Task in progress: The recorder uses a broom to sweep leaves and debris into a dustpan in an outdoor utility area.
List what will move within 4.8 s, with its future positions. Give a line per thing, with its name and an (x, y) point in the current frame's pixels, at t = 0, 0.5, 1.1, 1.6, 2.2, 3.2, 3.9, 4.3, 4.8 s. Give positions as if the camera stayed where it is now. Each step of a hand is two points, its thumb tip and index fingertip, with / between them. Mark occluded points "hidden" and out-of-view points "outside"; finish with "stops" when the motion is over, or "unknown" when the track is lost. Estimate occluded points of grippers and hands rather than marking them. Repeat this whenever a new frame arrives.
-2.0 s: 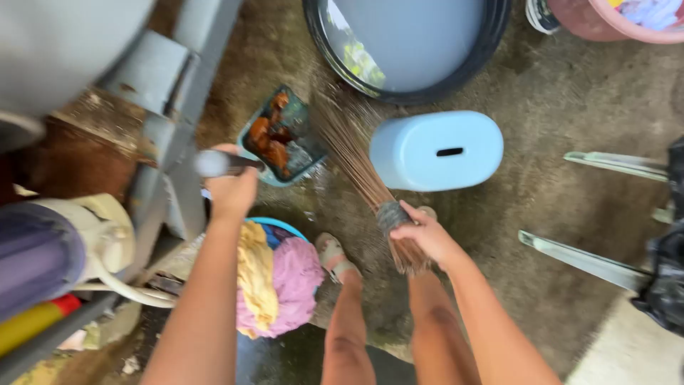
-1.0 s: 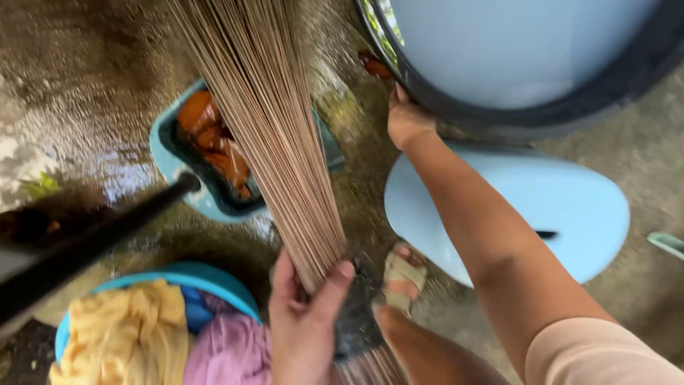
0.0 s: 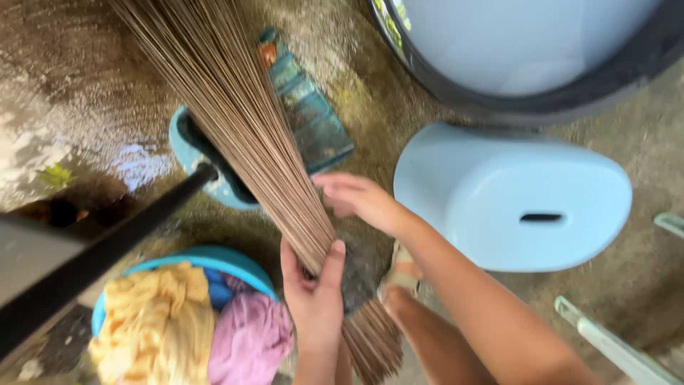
stick broom: (273, 176) (356, 314) (463, 373) outside hidden outside outside outside outside
long-handled blue dustpan: (230, 171) (230, 171) (230, 171) (230, 171) (230, 171) (230, 171) (215, 213) outside outside
left hand: (336, 246)/(300, 223) (375, 316)/(383, 297) (497, 369)/(465, 317) (479, 364)/(469, 328) outside outside outside unknown
right hand: (330, 192)/(314, 179) outside outside unknown

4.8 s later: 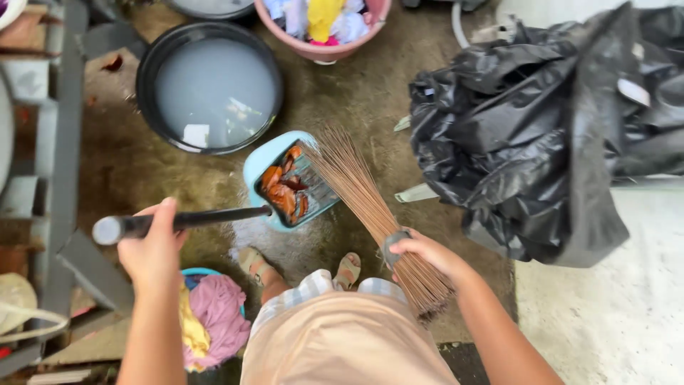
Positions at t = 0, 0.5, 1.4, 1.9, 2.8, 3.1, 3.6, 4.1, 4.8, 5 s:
stick broom: (374, 214) (410, 160) (432, 38) outside outside outside outside outside outside outside
long-handled blue dustpan: (286, 184) (346, 139) (388, 58) (410, 23) outside outside outside outside outside outside
left hand: (170, 203)/(169, 209) (274, 93)/(277, 117) (382, 8)/(368, 24) outside outside outside outside outside outside outside
right hand: (396, 250)/(390, 238) (423, 178)/(408, 187) (438, 22)/(426, 38) (460, 2)/(466, 1) outside outside outside outside outside outside

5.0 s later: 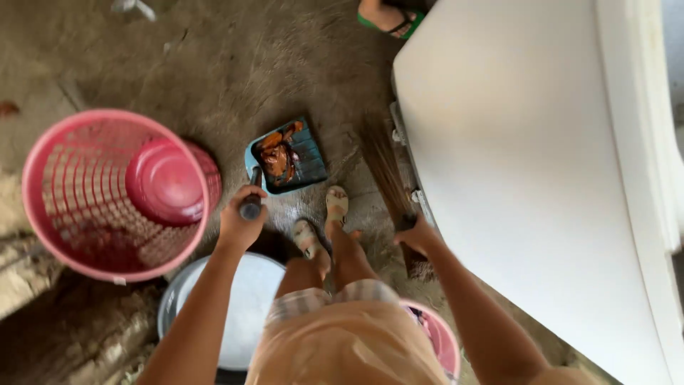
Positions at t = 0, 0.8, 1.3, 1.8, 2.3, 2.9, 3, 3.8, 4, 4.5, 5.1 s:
stick broom: (398, 203) (391, 254) (379, 244) (383, 225) (372, 273) (374, 275) (383, 258) (356, 251) (344, 270) (317, 248) (323, 234)
long-handled blue dustpan: (284, 159) (358, 140) (369, 143) (370, 147) (385, 161) (392, 178) (388, 180) (391, 181) (397, 186) (403, 202) (409, 197)
left hand: (263, 209)/(261, 196) (331, 160)/(338, 150) (352, 158)/(355, 151) (350, 161)/(353, 155) (362, 168)/(369, 161) (374, 182)/(382, 177) (374, 183)/(380, 178) (367, 176)/(374, 174) (361, 166)/(369, 164) (369, 187)/(376, 189) (376, 191)/(382, 189)
right hand: (394, 244)/(411, 221) (361, 268)/(384, 277) (345, 270)/(374, 263) (353, 270)/(382, 252) (333, 301)/(366, 303) (342, 292)/(368, 295) (350, 269)/(375, 269) (306, 286)/(343, 279) (296, 298)/(333, 298) (282, 253)/(293, 260) (278, 224)/(300, 250)

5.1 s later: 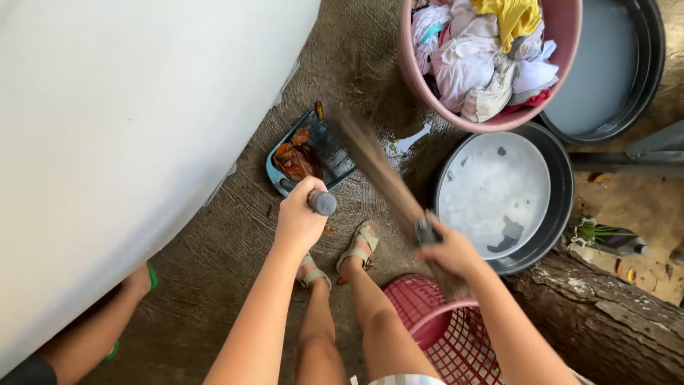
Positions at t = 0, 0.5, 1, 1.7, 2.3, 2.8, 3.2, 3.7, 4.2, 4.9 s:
stick broom: (398, 198) (403, 185) (401, 275) (339, 347) (337, 369) (312, 350) outside outside outside outside
long-handled blue dustpan: (310, 156) (314, 159) (288, 198) (272, 260) (300, 265) (298, 263) (320, 306) outside outside outside
left hand: (331, 202)/(324, 198) (320, 206)/(315, 199) (227, 312)/(224, 304) (213, 357)/(214, 348) (268, 355)/(273, 349) (276, 350)/(283, 345) outside outside outside outside
right hand: (418, 257)/(427, 211) (433, 249)/(433, 200) (407, 322)/(398, 307) outside/(345, 377) outside outside/(310, 377) outside outside outside outside

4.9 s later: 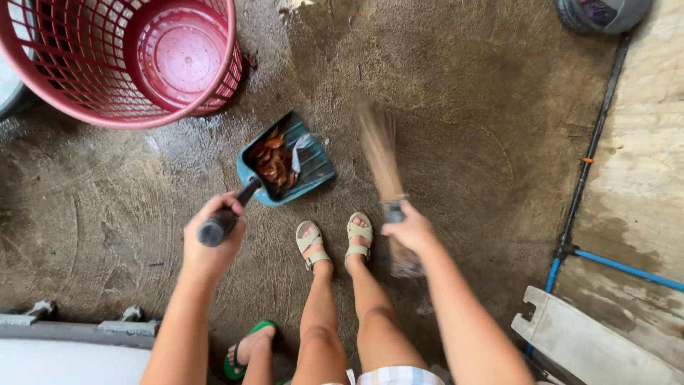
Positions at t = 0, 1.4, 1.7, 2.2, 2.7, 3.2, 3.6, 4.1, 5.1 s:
stick broom: (388, 187) (314, 44) (311, 72) (298, 63) (296, 46) outside (331, 45) (319, 71) outside
long-handled blue dustpan: (283, 163) (279, 130) (279, 130) (279, 130) (279, 130) (270, 119) (257, 114) (256, 126) outside
pink perforated laundry basket: (128, 48) (128, 48) (143, 51) (124, 72) (137, 85) (140, 92) stops
left hand: (242, 220)/(238, 210) (229, 198)/(209, 194) (221, 118)/(233, 129) (147, 136)/(145, 143) (169, 150)/(155, 157) (283, 167)/(269, 162) (263, 145)/(255, 139) (256, 145)/(249, 139) outside
right hand: (384, 233)/(401, 198) (337, 84)/(338, 36) (332, 115)/(335, 70) (343, 100)/(326, 61) (340, 43)/(315, 37) (353, 41)/outside (381, 57)/(355, 39) (372, 70)/(342, 64) (442, 14)/outside

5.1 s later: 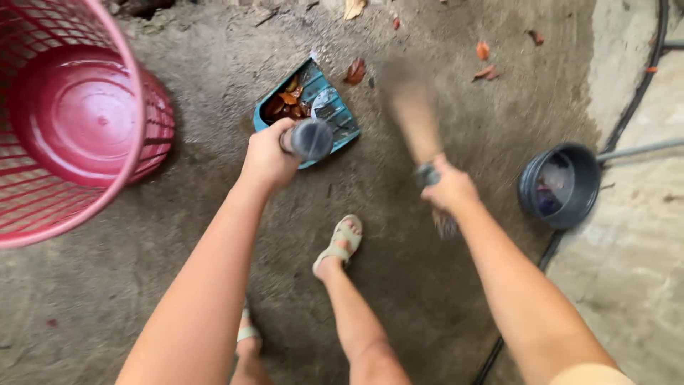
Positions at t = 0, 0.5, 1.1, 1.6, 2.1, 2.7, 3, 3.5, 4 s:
stick broom: (422, 144) (399, 137) (394, 155) (461, 69) (429, 69) (396, 46) (455, 77) (481, 85) (505, 27)
long-handled blue dustpan: (306, 109) (303, 101) (299, 99) (319, 29) (324, 15) (304, 9) (309, 10) (348, 14) outside
left hand: (304, 150)/(301, 132) (311, 131)/(308, 113) (311, 132)/(306, 113) outside outside outside outside (260, 50)/(258, 44) (295, 60)/(294, 60)
right hand: (426, 197)/(437, 154) (434, 198)/(434, 153) (425, 221)/(431, 174) (445, 101)/(457, 90) (428, 126)/(445, 97) (411, 109)/(424, 75) (476, 143)/(492, 108) (479, 93)/(477, 100) (487, 55)/(495, 52)

